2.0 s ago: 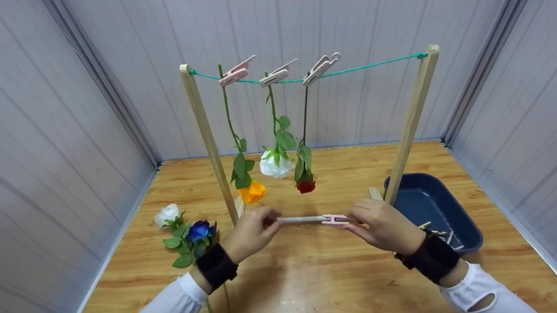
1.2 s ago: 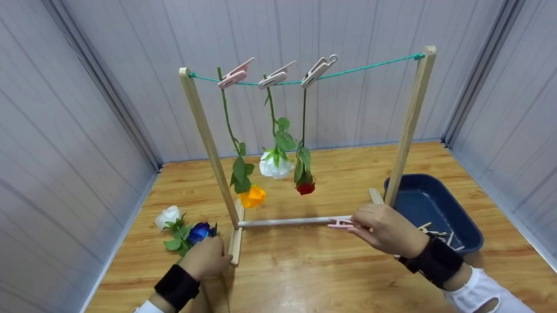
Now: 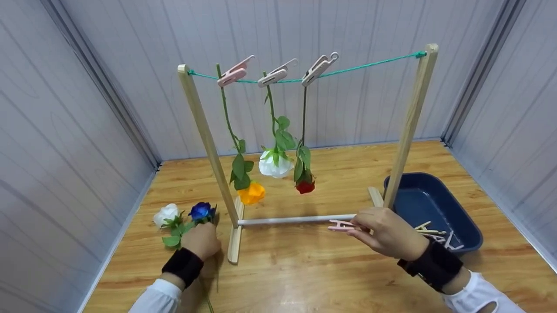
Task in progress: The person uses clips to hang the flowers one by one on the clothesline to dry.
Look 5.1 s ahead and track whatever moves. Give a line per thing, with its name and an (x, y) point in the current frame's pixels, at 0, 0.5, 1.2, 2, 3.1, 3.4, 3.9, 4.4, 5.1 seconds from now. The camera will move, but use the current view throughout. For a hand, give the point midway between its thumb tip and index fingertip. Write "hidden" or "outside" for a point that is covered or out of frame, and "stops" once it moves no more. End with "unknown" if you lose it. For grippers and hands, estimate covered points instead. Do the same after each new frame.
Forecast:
blue rose: (204, 220) (209, 205) (211, 212) (211, 212) (200, 210) (198, 207) (199, 203) (197, 194) (203, 195)
left hand: (212, 243) (216, 225) (217, 242) (217, 240) (213, 231) (210, 224) (207, 214) (205, 201) (188, 183)

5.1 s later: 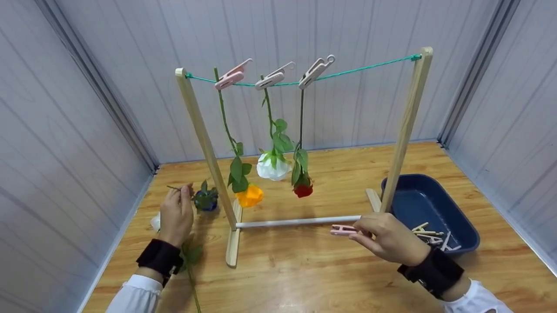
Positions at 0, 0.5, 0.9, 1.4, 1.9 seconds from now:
blue rose: (201, 197) (199, 226) (227, 230) (255, 220) (290, 230)
pink clip: (344, 230) (346, 229) (346, 223) (349, 218) (357, 195)
left hand: (186, 185) (187, 173) (208, 178) (246, 168) (288, 175)
right hand: (350, 234) (352, 233) (352, 227) (356, 221) (365, 202)

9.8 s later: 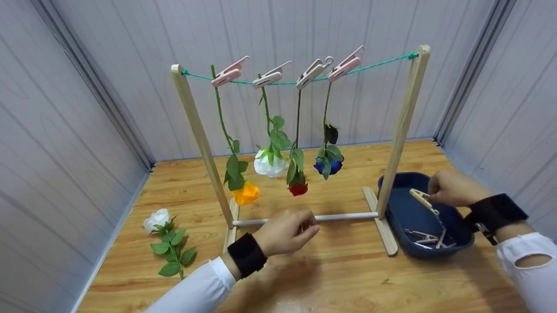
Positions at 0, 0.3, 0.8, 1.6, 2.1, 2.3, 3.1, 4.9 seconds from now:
white rose: (171, 246) (171, 246) (171, 246) (171, 246) (171, 246) (171, 246) (171, 246) (179, 235)
yellow clip: (422, 200) (417, 199) (377, 215) (340, 227) (329, 216) (326, 216) (329, 224) (338, 234)
left hand: (315, 227) (316, 225) (325, 221) (337, 224) (325, 219) (322, 220) (293, 233) (181, 253)
right hand: (426, 200) (422, 199) (383, 212) (347, 221) (331, 212) (328, 218) (336, 227) (347, 237)

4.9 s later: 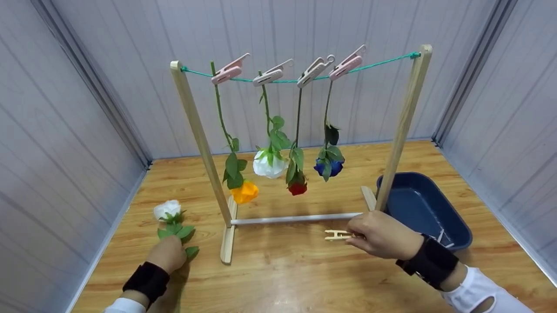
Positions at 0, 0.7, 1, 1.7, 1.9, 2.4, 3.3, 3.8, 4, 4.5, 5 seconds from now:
white rose: (176, 234) (200, 212) (202, 212) (203, 213) (203, 215) (202, 218) (216, 212) (242, 215) (262, 209) (295, 208) (323, 205)
yellow clip: (338, 235) (338, 237) (338, 238) (339, 237) (339, 237) (340, 238) (344, 233) (348, 227) (352, 223) (370, 204) (380, 167)
left hand: (178, 252) (202, 220) (201, 216) (206, 224) (203, 235) (205, 241) (216, 194) (245, 176) (261, 170) (291, 162) (324, 154)
right hand: (346, 238) (346, 240) (346, 240) (347, 240) (347, 240) (348, 241) (352, 237) (355, 231) (359, 227) (378, 209) (390, 173)

